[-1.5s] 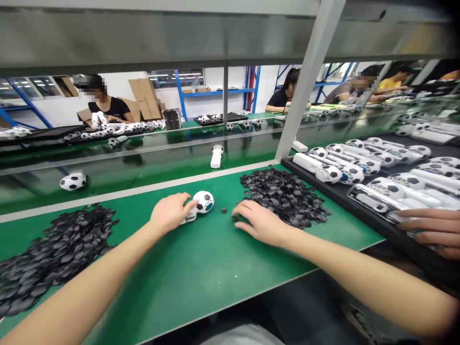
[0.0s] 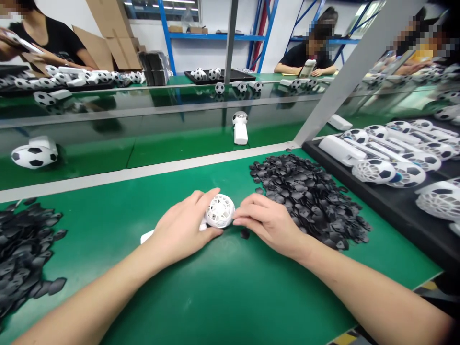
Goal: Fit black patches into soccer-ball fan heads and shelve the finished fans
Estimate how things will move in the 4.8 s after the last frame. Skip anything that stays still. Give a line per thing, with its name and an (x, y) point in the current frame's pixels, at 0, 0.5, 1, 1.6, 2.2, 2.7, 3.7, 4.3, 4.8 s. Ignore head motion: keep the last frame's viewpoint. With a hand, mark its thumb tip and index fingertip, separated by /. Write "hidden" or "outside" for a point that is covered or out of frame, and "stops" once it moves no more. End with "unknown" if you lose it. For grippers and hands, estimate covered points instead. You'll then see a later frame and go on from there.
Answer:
black pentagon patch: (234, 219) (225, 226) (222, 226) (210, 229) (206, 221) (207, 220) (207, 224) hidden hidden
black pentagon patch: hidden hidden hidden hidden (252, 208) (244, 213) (223, 227) (220, 228) (206, 235)
left hand: (219, 226)/(219, 189) (233, 229)/(224, 199) (232, 227)/(224, 200) (197, 216)/(228, 198) (195, 212)/(223, 196) (194, 213)/(223, 196) (230, 232)/(226, 201) (227, 241)/(224, 202) (215, 243)/(235, 213)
right hand: (236, 219)/(232, 220) (227, 227)/(230, 221) (224, 228)/(225, 199) (260, 191)/(259, 190) (253, 203)/(252, 202) (252, 210)/(247, 210) (223, 227)/(220, 200) (245, 240)/(244, 230) (242, 220)/(233, 221)

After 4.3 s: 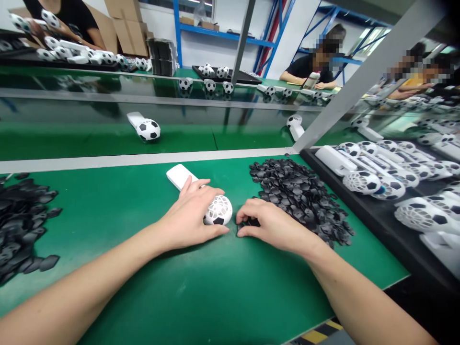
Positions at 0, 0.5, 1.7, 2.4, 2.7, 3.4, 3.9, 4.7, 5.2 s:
white soccer-ball handheld fan: (207, 199) (215, 204) (215, 200) (224, 205) stops
black pentagon patch: (218, 220) (205, 225) (205, 222) hidden hidden hidden hidden hidden hidden
left hand: (225, 233)/(224, 196) (213, 233)/(235, 207) (226, 236)/(225, 201) (213, 229)/(230, 207) (224, 230)/(227, 206) (223, 223)/(225, 206) stops
right hand: (240, 234)/(241, 224) (242, 214)/(233, 213) (253, 200)/(253, 195) (239, 211)/(231, 209) (236, 217)/(231, 218) (224, 218)/(229, 219) stops

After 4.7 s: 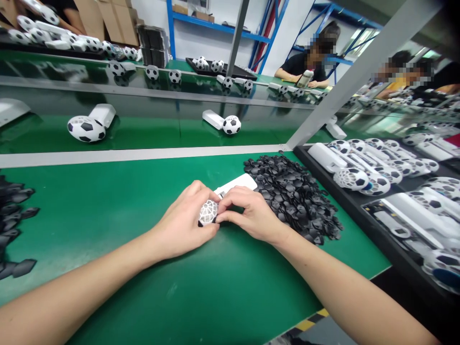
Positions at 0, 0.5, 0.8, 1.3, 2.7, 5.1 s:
white soccer-ball handheld fan: (219, 201) (218, 200) (220, 202) (217, 200) (225, 215) (33, 112)
left hand: (215, 221)/(221, 206) (215, 220)/(220, 204) (214, 220)/(221, 206) (212, 230)/(221, 202) (220, 263)/(234, 202) (83, 143)/(78, 130)
right hand: (215, 215)/(222, 217) (217, 215)/(223, 215) (218, 214)/(227, 214) (245, 215)/(245, 217) (240, 199)/(234, 197) unknown

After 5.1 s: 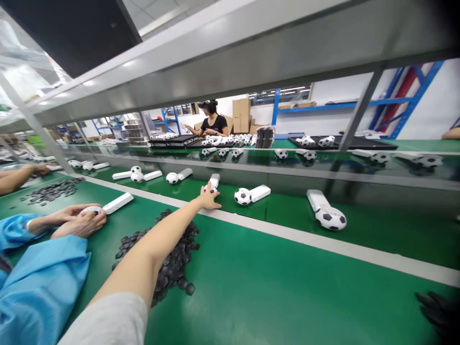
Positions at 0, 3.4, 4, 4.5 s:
white soccer-ball handheld fan: (212, 186) (380, 218) stops
white soccer-ball handheld fan: (178, 176) outside outside outside
left hand: (222, 203)/(220, 194) outside/(341, 306) outside/(349, 313) outside/(354, 327)

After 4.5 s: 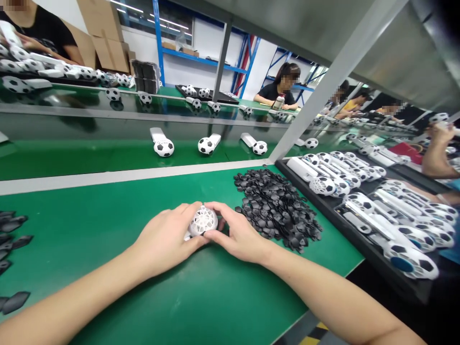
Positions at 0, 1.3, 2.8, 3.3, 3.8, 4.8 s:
white soccer-ball handheld fan: (201, 223) (184, 224) hidden hidden (192, 217) (192, 213)
black pentagon patch: (206, 233) (195, 235) hidden hidden (188, 242) (191, 240)
black pentagon patch: hidden hidden hidden (232, 208) (223, 214) (207, 235)
left hand: (208, 235)/(205, 211) (181, 229)/(207, 206) unknown
right hand: (208, 231)/(204, 207) (227, 212)/(219, 211) (229, 217)/(236, 204) (231, 210)/(226, 207) (225, 216)/(217, 214) (207, 235)/(211, 233)

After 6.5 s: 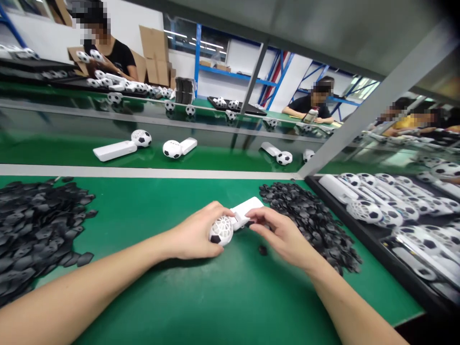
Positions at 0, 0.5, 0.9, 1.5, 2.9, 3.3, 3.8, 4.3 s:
white soccer-ball handheld fan: (233, 222) (237, 223) (237, 224) (244, 223) (222, 149) stops
white soccer-ball handheld fan: (178, 148) (178, 148) (178, 148) (178, 148) (226, 183) (229, 244) (230, 220) (232, 219)
left hand: (220, 249)/(236, 220) (231, 245)/(235, 223) (227, 239)/(235, 226) (227, 238)/(235, 224) (223, 205)/(228, 190) (231, 290)/(241, 241) (245, 235)/(235, 199) (245, 230)/(239, 204)
right hand: (252, 225)/(246, 221) (236, 239)/(228, 240) (228, 236)/(236, 232) (230, 232)/(235, 232) (278, 211)/(267, 209) (263, 206)/(259, 207) (248, 223)/(248, 225) (240, 224)/(241, 202)

